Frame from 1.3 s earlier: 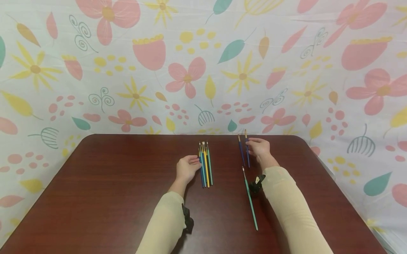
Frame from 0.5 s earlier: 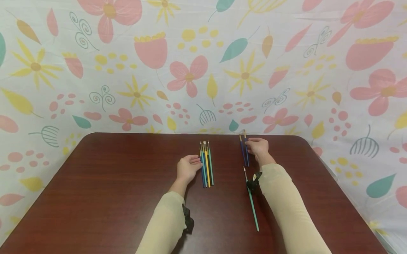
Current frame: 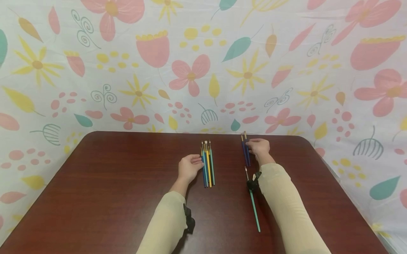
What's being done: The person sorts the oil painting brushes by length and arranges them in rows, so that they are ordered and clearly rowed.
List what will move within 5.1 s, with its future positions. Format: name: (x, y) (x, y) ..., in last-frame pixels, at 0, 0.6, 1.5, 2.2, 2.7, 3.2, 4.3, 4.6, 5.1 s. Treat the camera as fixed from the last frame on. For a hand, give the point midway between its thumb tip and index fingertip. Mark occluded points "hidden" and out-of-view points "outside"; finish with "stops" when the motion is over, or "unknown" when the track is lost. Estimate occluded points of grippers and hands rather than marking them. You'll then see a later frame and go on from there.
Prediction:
right hand: (255, 141) (255, 142) (254, 143) (256, 141) (254, 142) (247, 144) (235, 148) (232, 149) (227, 149)

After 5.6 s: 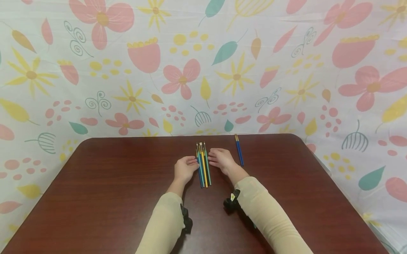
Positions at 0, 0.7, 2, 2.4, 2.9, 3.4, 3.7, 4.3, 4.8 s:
long teal paintbrush: (208, 164) (207, 165) (208, 165) (208, 165) (210, 166) (214, 167) (215, 168) (222, 170) (228, 173)
right hand: (218, 150) (215, 151) (211, 152) (211, 152) (214, 152) (219, 152) (221, 152) (226, 153) (233, 153)

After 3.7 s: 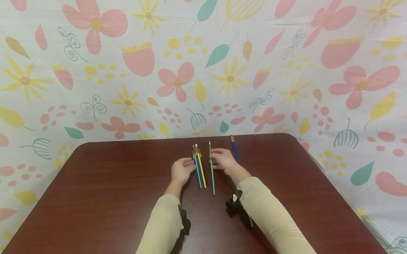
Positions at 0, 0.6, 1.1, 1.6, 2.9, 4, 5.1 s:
long teal paintbrush: (212, 169) (218, 170) (224, 173) (229, 177) (247, 180) (252, 186) (258, 189)
right hand: (217, 152) (222, 153) (228, 153) (232, 158) (251, 158) (253, 163) (255, 166)

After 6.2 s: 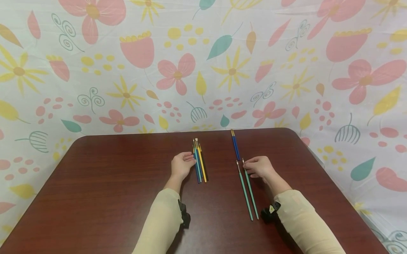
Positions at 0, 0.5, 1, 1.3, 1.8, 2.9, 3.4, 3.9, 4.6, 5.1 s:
right hand: (251, 164) (249, 165) (249, 165) (251, 163) (252, 160) (237, 150) (226, 147) (219, 145) (212, 147) (211, 148)

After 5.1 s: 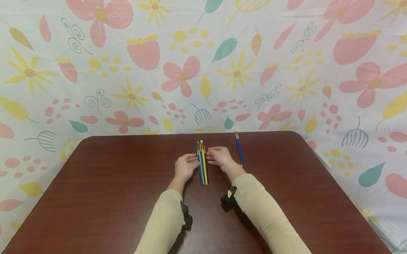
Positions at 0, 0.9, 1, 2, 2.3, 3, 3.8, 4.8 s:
black paintbrush: (207, 164) (207, 164) (207, 164) (214, 164) (218, 164) (226, 162) (236, 153) (244, 151)
right hand: (215, 150) (211, 151) (211, 152) (217, 150) (221, 149) (229, 147) (240, 141) (249, 137)

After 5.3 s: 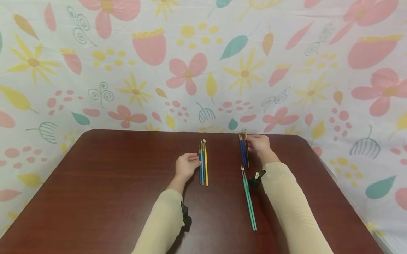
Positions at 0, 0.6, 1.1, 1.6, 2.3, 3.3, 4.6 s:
right hand: (253, 137) (254, 135) (254, 136) (253, 137) (254, 139) (255, 139) (238, 143)

